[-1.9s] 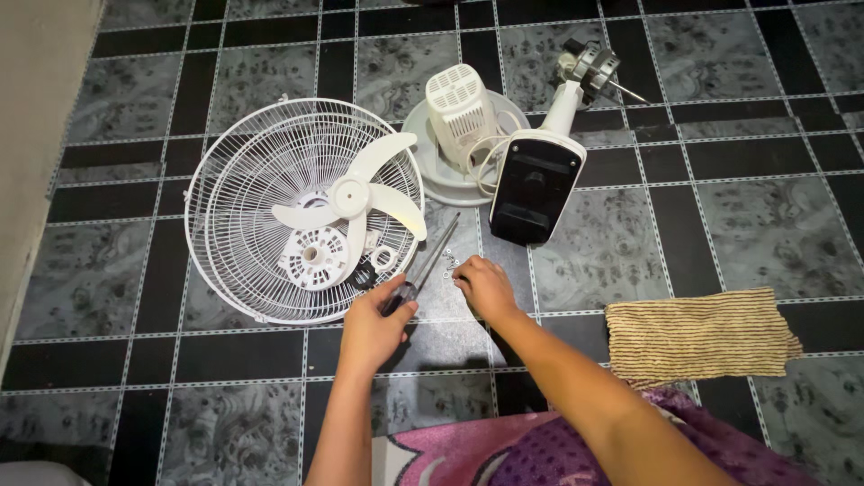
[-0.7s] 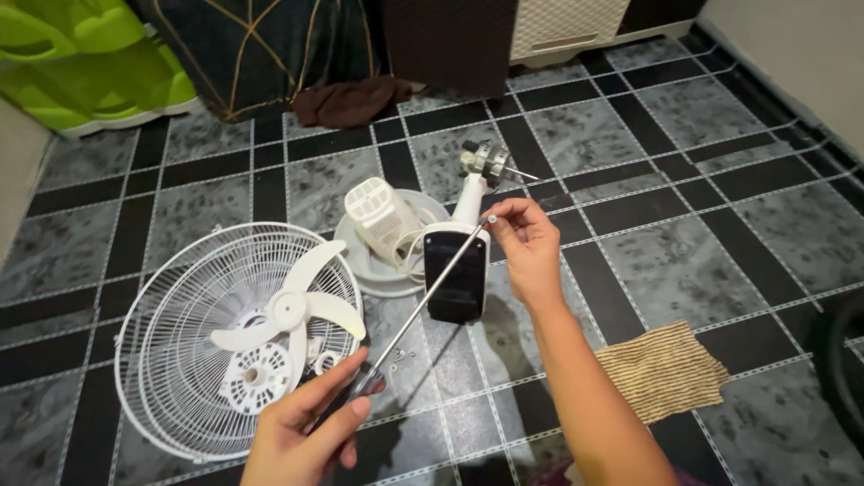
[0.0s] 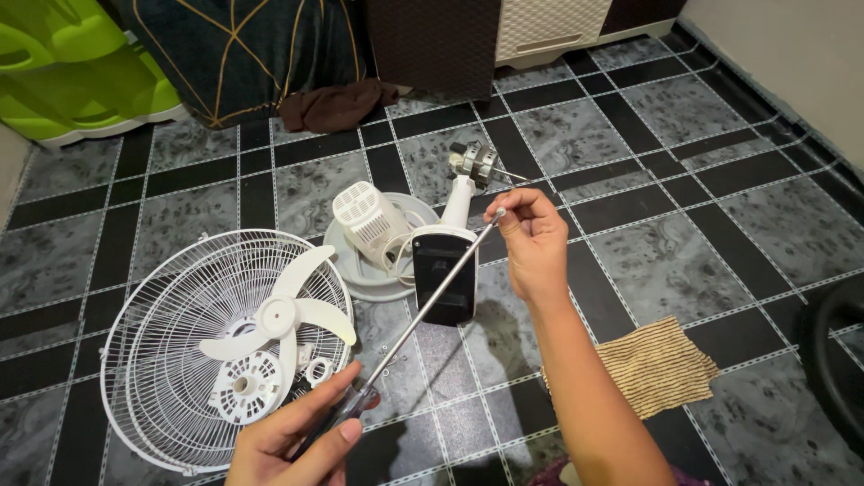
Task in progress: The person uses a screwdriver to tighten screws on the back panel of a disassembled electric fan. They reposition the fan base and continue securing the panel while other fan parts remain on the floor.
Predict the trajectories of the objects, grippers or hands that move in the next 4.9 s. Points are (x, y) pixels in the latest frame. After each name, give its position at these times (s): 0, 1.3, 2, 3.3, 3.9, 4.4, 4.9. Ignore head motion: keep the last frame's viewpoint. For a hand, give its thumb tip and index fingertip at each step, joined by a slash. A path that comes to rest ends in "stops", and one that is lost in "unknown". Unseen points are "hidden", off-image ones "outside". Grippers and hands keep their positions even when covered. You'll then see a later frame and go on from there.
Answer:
long screwdriver with dark handle: (389, 354) (414, 353) (441, 404) (436, 402) (438, 399) (446, 401) (448, 401)
small silver screw: (501, 212) (494, 249) (472, 317) (476, 321) (471, 324) (462, 322) (466, 319)
left hand: (353, 436)/(354, 372) (371, 401)/(383, 365) (419, 434)/(428, 412) (422, 435)/(420, 411) (432, 446)/(422, 419) (447, 444)/(439, 423) (452, 442)/(444, 421)
right hand: (499, 210)/(504, 204) (501, 245)/(496, 245) (479, 313)/(471, 315) (483, 314)/(473, 319) (477, 320)/(472, 322) stops

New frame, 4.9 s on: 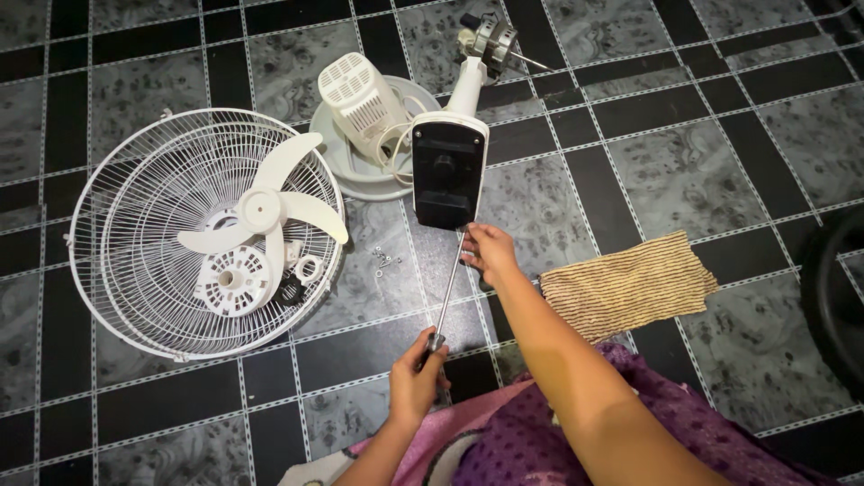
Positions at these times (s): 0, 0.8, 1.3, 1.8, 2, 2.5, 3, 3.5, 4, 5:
long screwdriver with dark handle: (443, 311) (449, 293) (445, 293) (439, 294) (437, 295) (442, 290) (429, 267) (425, 251) (412, 223) (408, 239)
white fan stand with black back panel: (450, 161) (450, 161) (450, 161) (450, 161) (450, 161) (450, 161) (450, 161) (447, 157) (506, 157) (477, 154)
left hand: (444, 351)/(437, 330) (451, 328)/(442, 306) (443, 330)/(433, 310) (433, 327)/(424, 307) (432, 326)/(421, 305) (432, 327)/(422, 303) (420, 313)/(410, 284) (418, 304)/(406, 278) (406, 285)/(392, 253) (406, 286)/(393, 262)
right hand: (471, 227)/(469, 229) (474, 230)/(476, 227) (478, 224)/(472, 227) (474, 226)/(469, 231) (474, 226)/(467, 231) (482, 222)/(478, 225) (497, 210)/(492, 200) (458, 222)/(467, 199) (563, 175)/(565, 158) (446, 155)/(460, 117)

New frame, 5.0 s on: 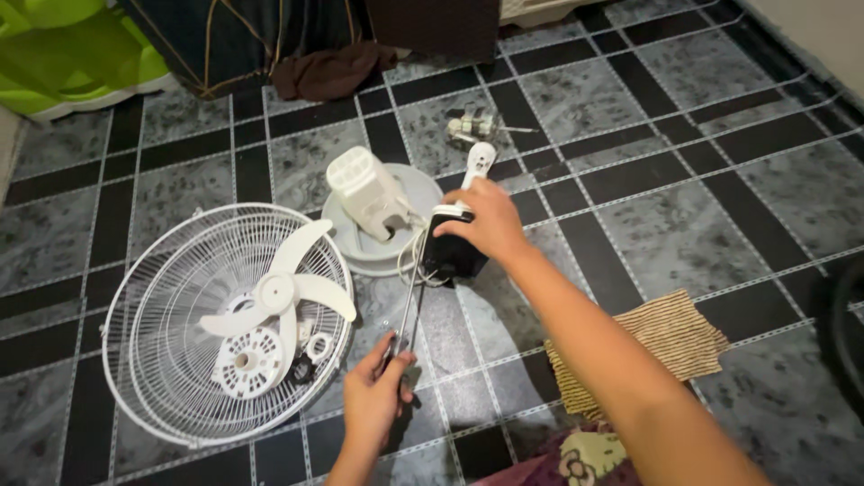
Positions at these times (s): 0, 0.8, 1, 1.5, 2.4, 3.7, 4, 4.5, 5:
long screwdriver with dark handle: (406, 311) (445, 224) (455, 207) (462, 185) (449, 242) (475, 290) (472, 291) (469, 291) (465, 293)
white fan stand with black back panel: (459, 234) (491, 229) (496, 227) (503, 235) stops
left hand: (406, 355)/(394, 333) (480, 252)/(454, 240) (487, 257)/(461, 245) (485, 259)/(461, 235) (481, 293)/(466, 291) (452, 341)/(445, 297) (448, 340)/(443, 295) (446, 341)/(443, 301) (440, 339)/(438, 300)
right hand: (436, 234)/(445, 201) (457, 189)/(480, 195) (488, 181)/(489, 198) (540, 182)/(533, 179) (584, 205)/(574, 199) (543, 209)/(539, 191) (541, 212)/(536, 193) (543, 212)/(537, 197) (541, 216)/(534, 209)

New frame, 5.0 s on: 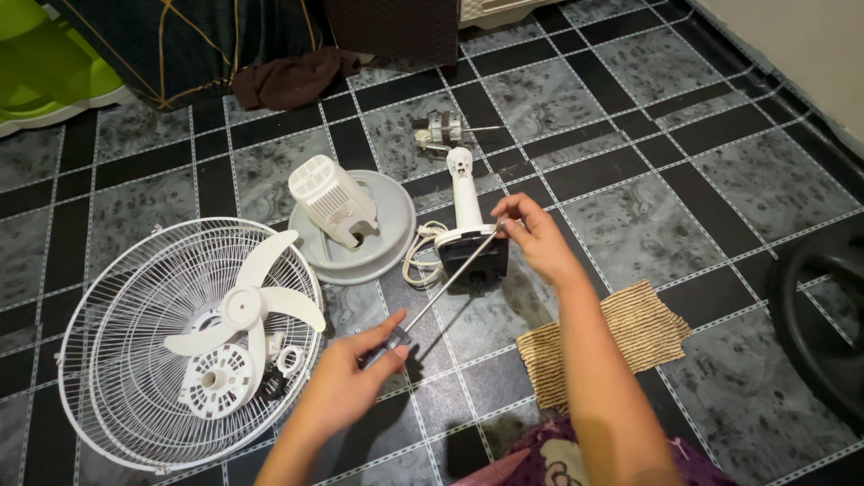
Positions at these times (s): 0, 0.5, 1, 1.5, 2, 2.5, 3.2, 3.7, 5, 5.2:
long screwdriver with dark handle: (428, 304) (416, 317) (429, 307) (418, 319) (384, 332) (387, 316) (399, 283) stops
white fan stand with black back panel: (470, 244) (470, 244) (470, 244) (471, 246) (471, 252) (451, 221) (451, 209) stops
left hand: (404, 353)/(402, 313) (387, 348)/(404, 321) (408, 355)/(408, 320) (395, 375)/(394, 338) (359, 395)/(359, 353) (372, 385)/(367, 343) (390, 348)/(380, 303) (395, 340)/(382, 298) stops
right hand: (503, 221)/(496, 214) (503, 223)/(503, 217) (503, 223)/(497, 219) (499, 223)/(484, 205) (465, 247)/(466, 234) (470, 177)/(468, 163) (469, 154)/(468, 147) (460, 163)/(461, 154) (454, 167)/(456, 160) (452, 169)/(454, 161)

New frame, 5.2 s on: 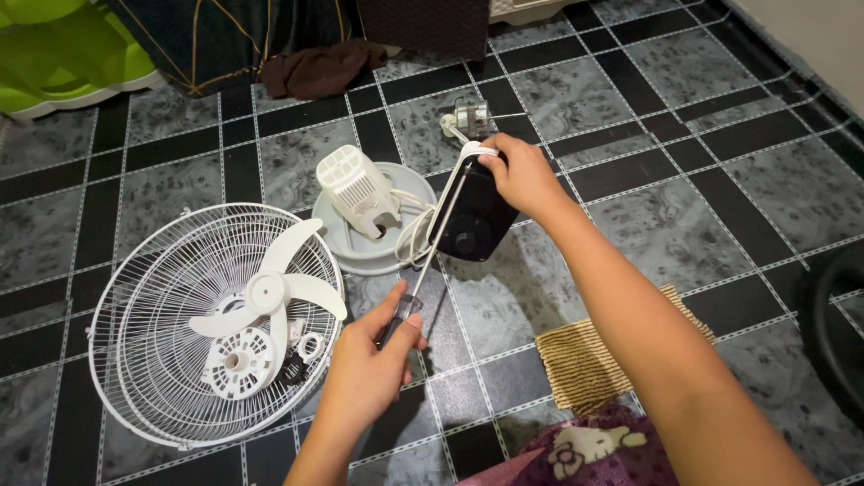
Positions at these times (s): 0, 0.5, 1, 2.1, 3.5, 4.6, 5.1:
long screwdriver with dark handle: (425, 266) (424, 267) (425, 280) (435, 295) (441, 300) (439, 312) (440, 312)
white fan stand with black back panel: (475, 201) (471, 201) (463, 210) (457, 218) stops
left hand: (418, 321)/(404, 284) (416, 321)/(403, 284) (411, 325)/(408, 320) (438, 349)/(427, 325) (447, 366)/(419, 309) (427, 366)/(418, 333) (426, 365)/(417, 332)
right hand: (481, 156)/(484, 149) (479, 160)/(482, 152) (470, 180)/(473, 164) (470, 203)/(473, 187) (473, 211)/(475, 197) stops

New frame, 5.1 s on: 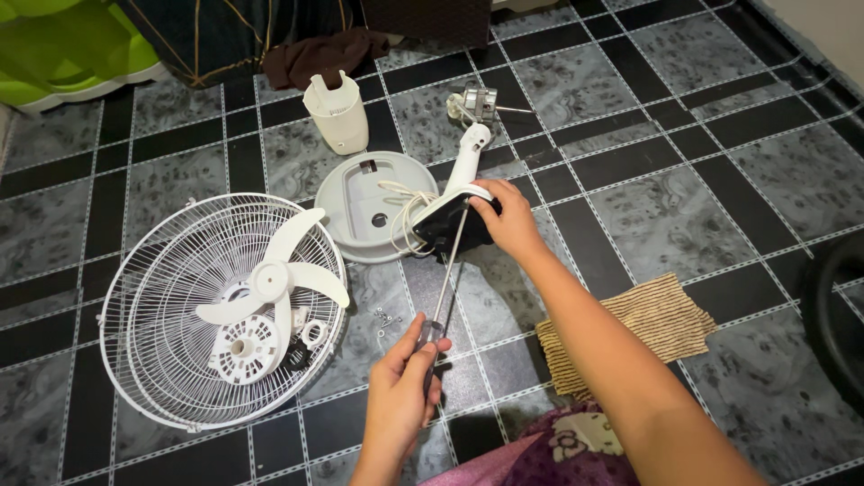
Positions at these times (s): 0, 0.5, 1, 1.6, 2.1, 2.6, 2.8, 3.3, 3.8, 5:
long screwdriver with dark handle: (441, 297) (440, 297) (419, 305) (434, 291) (443, 305) (419, 293) (440, 301) (425, 285) (432, 288) (427, 292)
left hand: (428, 348)/(419, 317) (425, 347)/(419, 315) (388, 339)/(406, 316) (424, 358)/(405, 307) (432, 333)/(450, 327) (389, 327)/(399, 309) (438, 338)/(441, 332) (405, 313)/(414, 297) (414, 317)/(418, 299) (415, 324)/(398, 289)

